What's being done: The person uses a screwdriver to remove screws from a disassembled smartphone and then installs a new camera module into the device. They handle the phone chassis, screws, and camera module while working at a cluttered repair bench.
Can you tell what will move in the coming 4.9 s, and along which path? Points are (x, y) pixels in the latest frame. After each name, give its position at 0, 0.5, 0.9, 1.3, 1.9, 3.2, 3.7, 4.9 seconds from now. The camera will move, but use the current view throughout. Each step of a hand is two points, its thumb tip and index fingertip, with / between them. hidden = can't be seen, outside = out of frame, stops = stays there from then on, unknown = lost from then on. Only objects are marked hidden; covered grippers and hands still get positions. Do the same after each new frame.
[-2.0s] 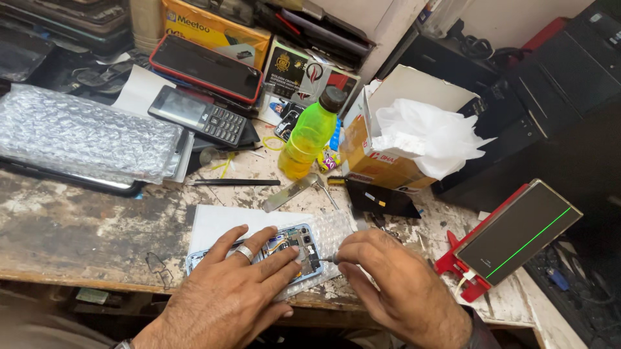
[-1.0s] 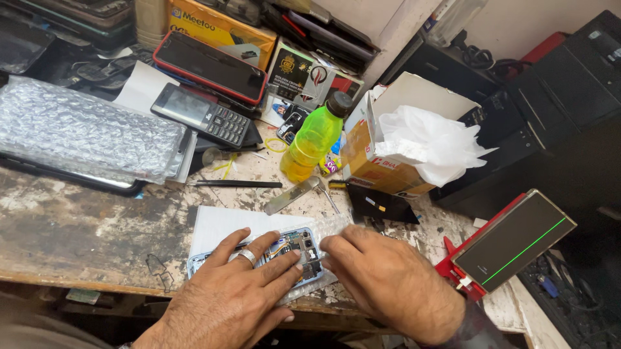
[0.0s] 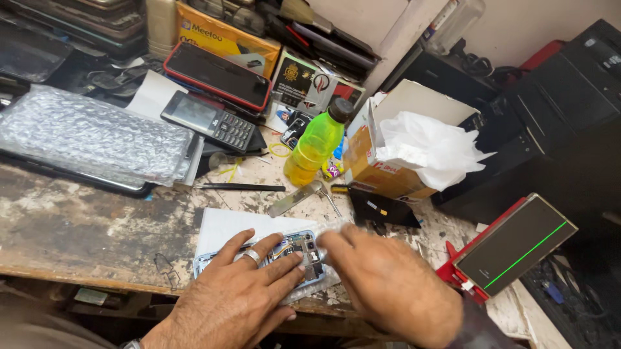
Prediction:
opened light-blue flip phone chassis: (260, 269) (261, 268) (258, 269) (254, 278) (245, 286) (236, 295) (235, 293) (240, 284)
silver precision screwdriver: (342, 254) (358, 252) (370, 251) (368, 267) (368, 281) (364, 281) (364, 277) (353, 265)
left hand: (288, 318)/(298, 270) (287, 318)/(296, 269) (278, 317)/(283, 264) (209, 270)/(210, 249) (218, 313)/(212, 254) (182, 311)/(207, 272) (182, 310)/(204, 274) (204, 314)/(209, 260)
right hand: (330, 261)/(324, 241) (334, 266)/(318, 242) (383, 246)/(381, 236) (372, 276)/(385, 267) (375, 283)/(392, 279) (371, 286)/(387, 280) (370, 284)/(385, 278) (355, 273)/(365, 263)

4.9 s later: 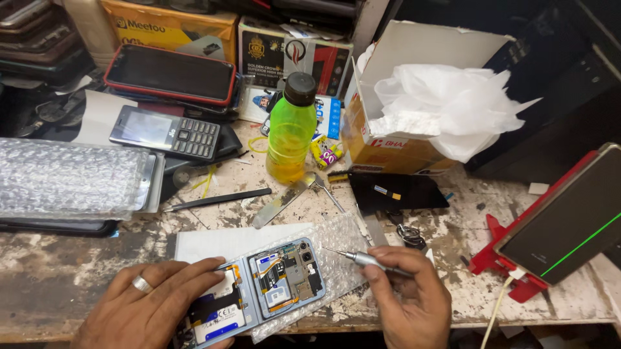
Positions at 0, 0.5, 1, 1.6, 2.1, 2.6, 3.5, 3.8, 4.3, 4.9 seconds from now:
opened light-blue flip phone chassis: (248, 292) (254, 288) (257, 288) (257, 286) (258, 285) (258, 284) (259, 282) (253, 286) stops
silver precision screwdriver: (367, 260) (357, 248) (359, 246) (359, 245) (359, 244) (359, 246) (357, 247) (355, 248) (332, 257) (330, 258)
left hand: (214, 329)/(212, 272) (227, 332)/(217, 265) (230, 330)/(219, 265) (234, 330)/(222, 264) (235, 331)/(222, 263) (236, 330)/(223, 257) (238, 327)/(226, 254) (239, 329)/(226, 246) (266, 274)/(268, 256) (266, 275)/(261, 266)
right hand: (371, 268)/(380, 256) (357, 253)/(364, 238) (359, 253)/(369, 237) (359, 251)/(371, 233) (356, 251)/(367, 232) (357, 252)/(370, 235) (356, 254)/(368, 240) (356, 256)/(369, 243) (341, 262)/(357, 248) (336, 263)/(351, 251)

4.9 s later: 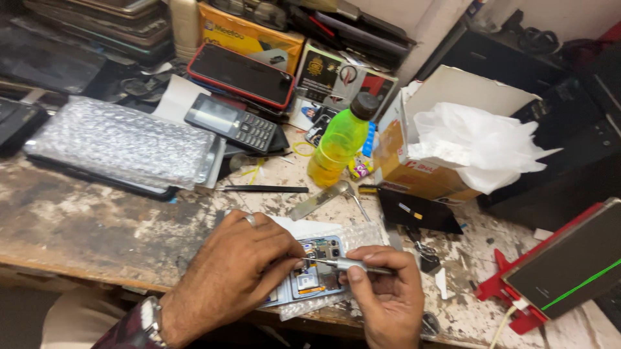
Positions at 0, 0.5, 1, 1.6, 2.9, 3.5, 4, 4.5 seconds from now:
silver precision screwdriver: (349, 265) (346, 267) (374, 247) (357, 240) hidden hidden hidden hidden
left hand: (298, 266)/(293, 258) (296, 266)/(293, 257) (304, 291)/(306, 254) (308, 297)/(305, 264) stops
right hand: (354, 270)/(370, 261) (350, 276)/(367, 267) (380, 257)/(388, 246) (368, 252)/(366, 236) (348, 239)/(343, 225) (349, 234)/(343, 217) (346, 232)/(339, 212) (344, 232)/(341, 214)

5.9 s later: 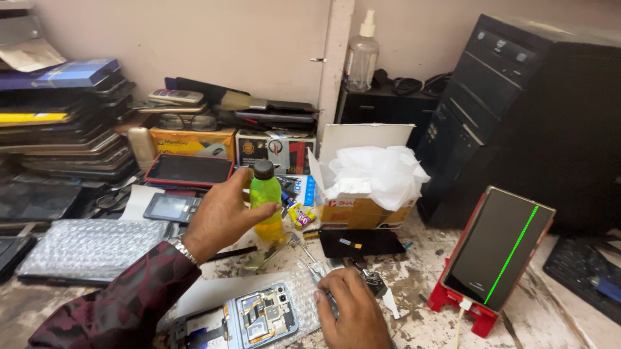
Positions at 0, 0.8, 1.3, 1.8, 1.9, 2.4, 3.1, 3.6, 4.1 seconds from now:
green plastic bottle with black cap: (266, 204) (33, 290) (35, 293) (38, 286) stops
black phone cover panel with camera cutouts: (270, 196) (270, 196) (270, 196) (275, 200) (275, 199) (276, 197) (273, 196) (262, 182) (216, 209)
left hand: (277, 205)/(258, 177) (48, 305)/(31, 279) (72, 286)/(48, 265) (267, 205)/(254, 184) (271, 210)/(252, 184) (272, 212)/(252, 190) (283, 212)/(253, 177) (256, 185)/(248, 169) (212, 216)/(199, 208)

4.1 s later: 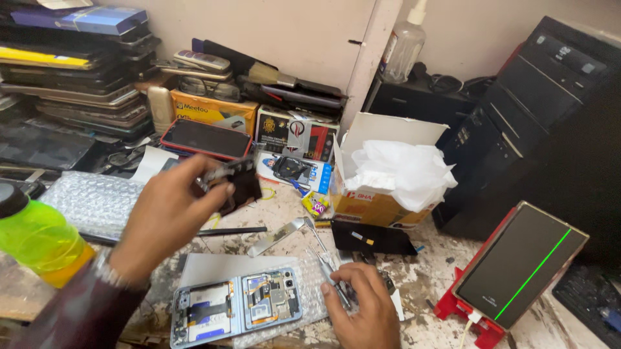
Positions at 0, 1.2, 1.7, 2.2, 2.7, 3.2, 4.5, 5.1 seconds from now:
silver precision screwdriver: (334, 277) (320, 266) stops
black phone cover panel with camera cutouts: (233, 184) hidden (300, 322) (278, 297) (233, 286) (228, 277) (224, 272) (207, 271)
left hand: (227, 191)/(215, 181) (286, 327)/(291, 323) (273, 321)/(281, 314) (253, 308)/(250, 298) (209, 295)/(204, 289) (204, 288)/(200, 276) (209, 280)/(203, 269) (187, 285)/(184, 269)

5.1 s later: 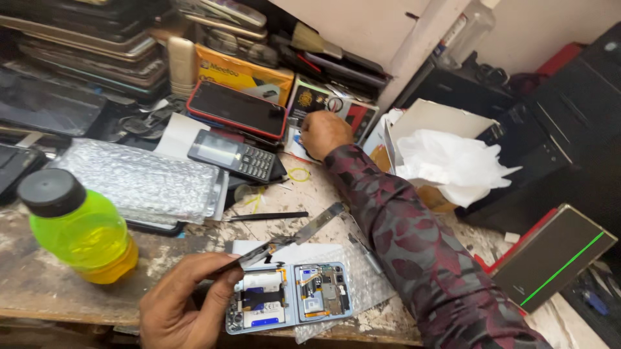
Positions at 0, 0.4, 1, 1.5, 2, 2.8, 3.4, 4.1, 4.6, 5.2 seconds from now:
black phone cover panel with camera cutouts: (252, 258) (249, 249) (246, 241) (328, 277) (323, 262) (326, 251) stops
left hand: (234, 273)/(231, 257) (233, 265)/(227, 249) (235, 258)/(231, 246) (298, 296)/(306, 276) (305, 280)/(306, 263) (312, 262)/(310, 249) (310, 256)/(307, 246) (305, 260)/(304, 250) (301, 263)/(300, 253) (304, 254)/(301, 247)
right hand: (307, 134)/(307, 132) (305, 131)/(308, 122) (345, 183)/(334, 182) (375, 281)/(363, 270) (354, 288)/(349, 284) (333, 276)/(339, 266) (336, 266)/(335, 255) (339, 271)/(338, 263) (343, 275)/(338, 263) (343, 269)/(341, 262)

